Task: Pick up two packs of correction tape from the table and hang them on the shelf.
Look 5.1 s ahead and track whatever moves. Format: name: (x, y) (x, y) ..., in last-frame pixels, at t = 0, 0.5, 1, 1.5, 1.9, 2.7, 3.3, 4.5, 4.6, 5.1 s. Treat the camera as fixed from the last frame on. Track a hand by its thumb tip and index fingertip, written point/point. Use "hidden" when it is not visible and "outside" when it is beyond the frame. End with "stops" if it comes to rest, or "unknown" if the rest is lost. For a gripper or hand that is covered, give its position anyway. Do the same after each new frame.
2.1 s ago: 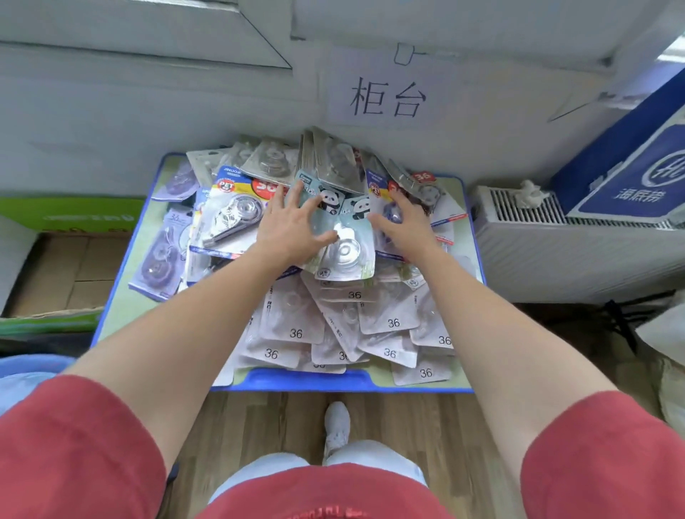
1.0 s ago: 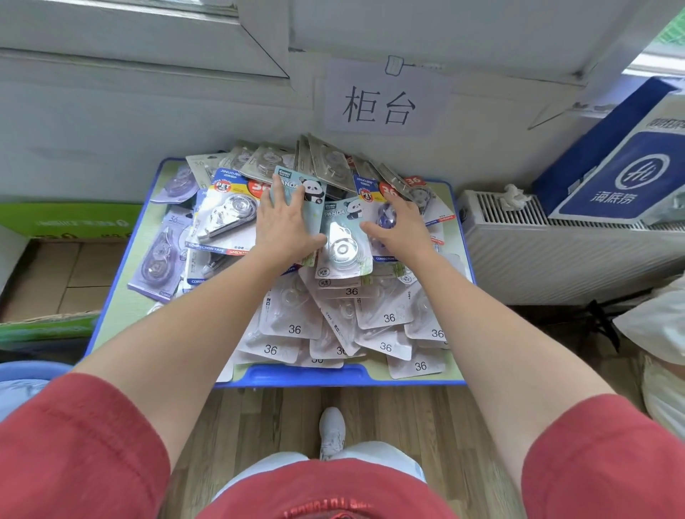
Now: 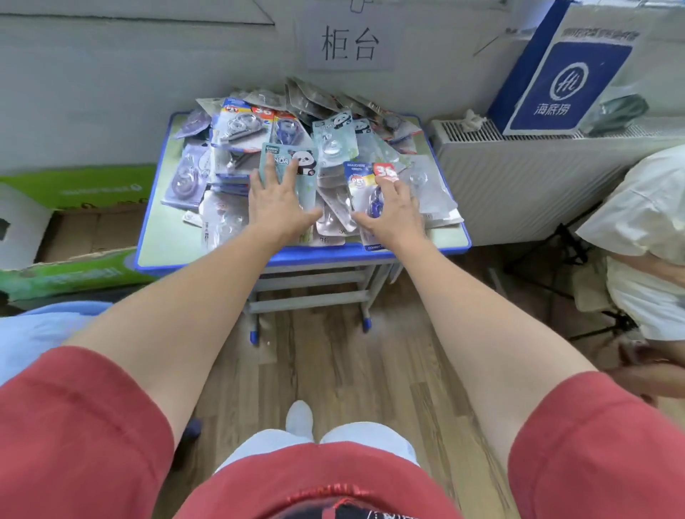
teal panda correction tape pack: (288, 190) (306, 365) outside outside outside hidden hidden hidden hidden hidden
blue and red 36 correction tape pack: (375, 205) (404, 364) outside outside outside hidden hidden hidden hidden hidden
left hand: (318, 205)/(290, 155) (342, 389)/(310, 331) outside outside outside unknown
right hand: (354, 210)/(381, 174) (383, 381)/(408, 333) outside outside outside unknown

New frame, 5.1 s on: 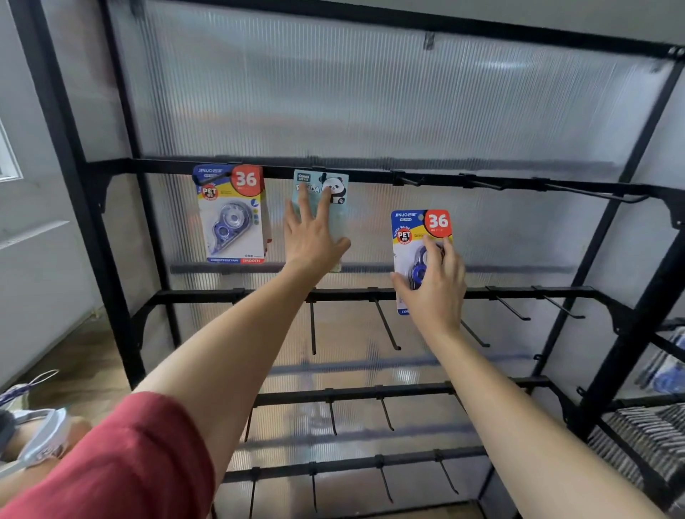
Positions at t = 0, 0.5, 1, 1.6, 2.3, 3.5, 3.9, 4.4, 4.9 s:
blue and red 36 correction tape pack: (423, 261) (422, 259) (388, 266) (243, 241) (230, 227) (234, 226) (234, 226) hidden hidden
left hand: (346, 236)/(325, 184) (339, 229)/(325, 181) (308, 253)/(297, 206) (198, 260)/(177, 211) (174, 251)/(153, 204) (203, 318)/(190, 268) (263, 422)/(248, 362) outside unknown
right hand: (392, 274)/(427, 242) (393, 270)/(425, 239) (356, 279)/(388, 248) (201, 263)/(244, 217) (192, 244)/(225, 199) (268, 341)/(283, 290) (340, 474)/(354, 411) outside unknown

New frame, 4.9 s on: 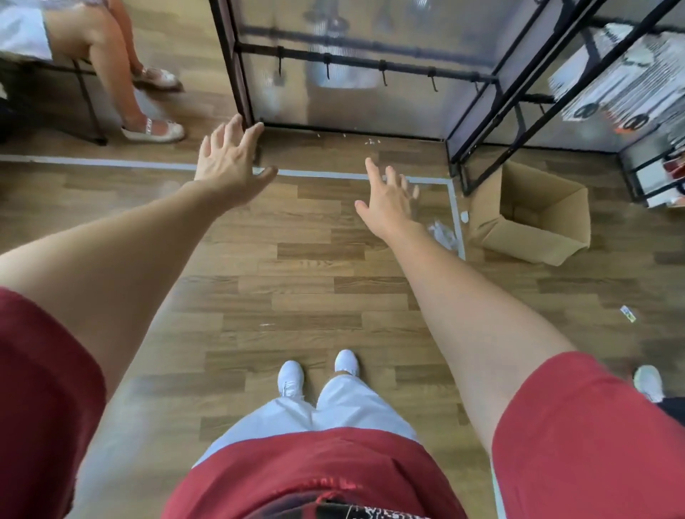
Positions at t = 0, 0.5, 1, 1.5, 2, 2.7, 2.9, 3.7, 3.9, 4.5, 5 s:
left hand: (274, 166)/(258, 119) (191, 305)/(146, 266) outside outside outside unknown
right hand: (359, 199)/(372, 158) (297, 278)/(292, 230) (50, 468)/outside outside outside outside outside outside outside outside outside

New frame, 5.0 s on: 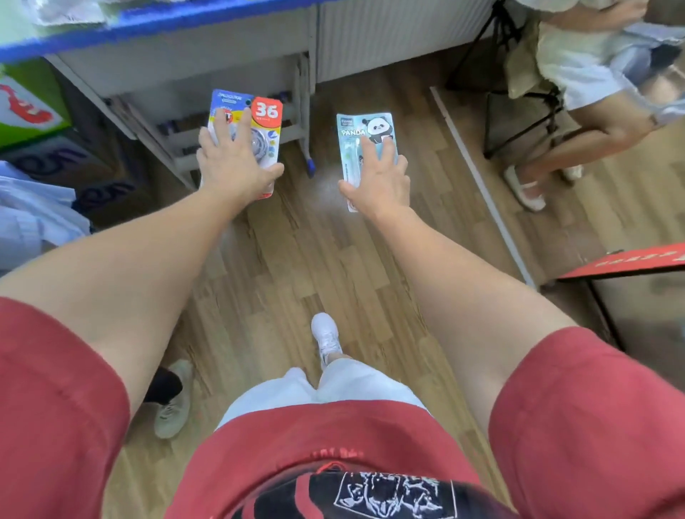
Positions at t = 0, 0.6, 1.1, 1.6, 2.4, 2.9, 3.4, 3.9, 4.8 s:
blue and red 36 correction tape pack: (242, 143) (383, 300) (601, 503) outside outside hidden outside outside outside
teal panda correction tape pack: (368, 161) (487, 378) outside outside outside outside outside outside hidden
left hand: (277, 163)/(240, 108) (404, 333)/(400, 270) outside/(644, 490) outside unknown
right hand: (344, 178)/(368, 137) (452, 378)/(501, 355) outside outside outside unknown

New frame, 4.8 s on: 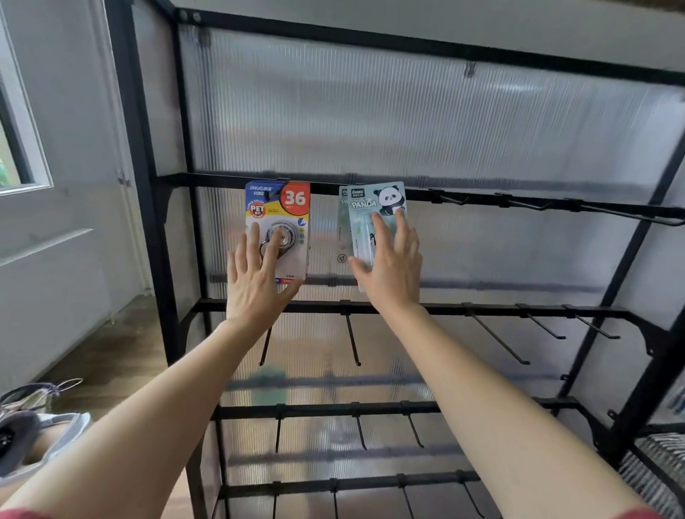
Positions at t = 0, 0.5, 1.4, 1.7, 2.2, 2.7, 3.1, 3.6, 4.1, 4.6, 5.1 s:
teal panda correction tape pack: (379, 233) (367, 230) (361, 224) (361, 224) hidden hidden hidden hidden hidden hidden hidden
left hand: (301, 276)/(273, 224) (306, 265)/(276, 220) (313, 303)/(288, 255) (323, 388)/(296, 333) outside unknown
right hand: (350, 253)/(377, 212) (343, 254)/(368, 213) (358, 320)/(366, 271) (358, 407)/(362, 352) outside unknown

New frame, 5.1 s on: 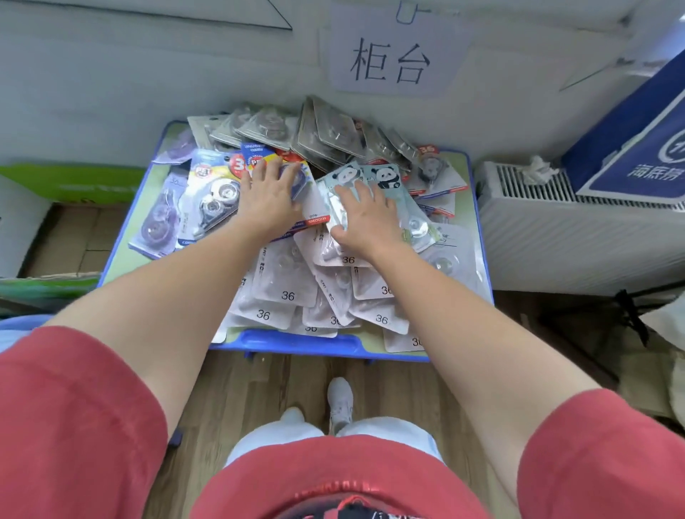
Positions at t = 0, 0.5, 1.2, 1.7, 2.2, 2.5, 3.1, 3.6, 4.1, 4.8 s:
blue and red 36 correction tape pack: (287, 193) (272, 199) (269, 195) (265, 230) (287, 449) outside outside outside hidden hidden
teal panda correction tape pack: (351, 203) (360, 207) (359, 197) (372, 254) (413, 482) outside outside hidden hidden hidden
left hand: (299, 199)/(295, 158) (307, 221)/(288, 172) (303, 222)/(281, 160) (300, 259)/(269, 190) (326, 489)/(294, 414) outside outside unknown
right hand: (336, 222)/(338, 181) (342, 227)/(360, 189) (337, 212)/(361, 176) (346, 268)/(377, 231) (386, 514)/(419, 463) outside outside unknown

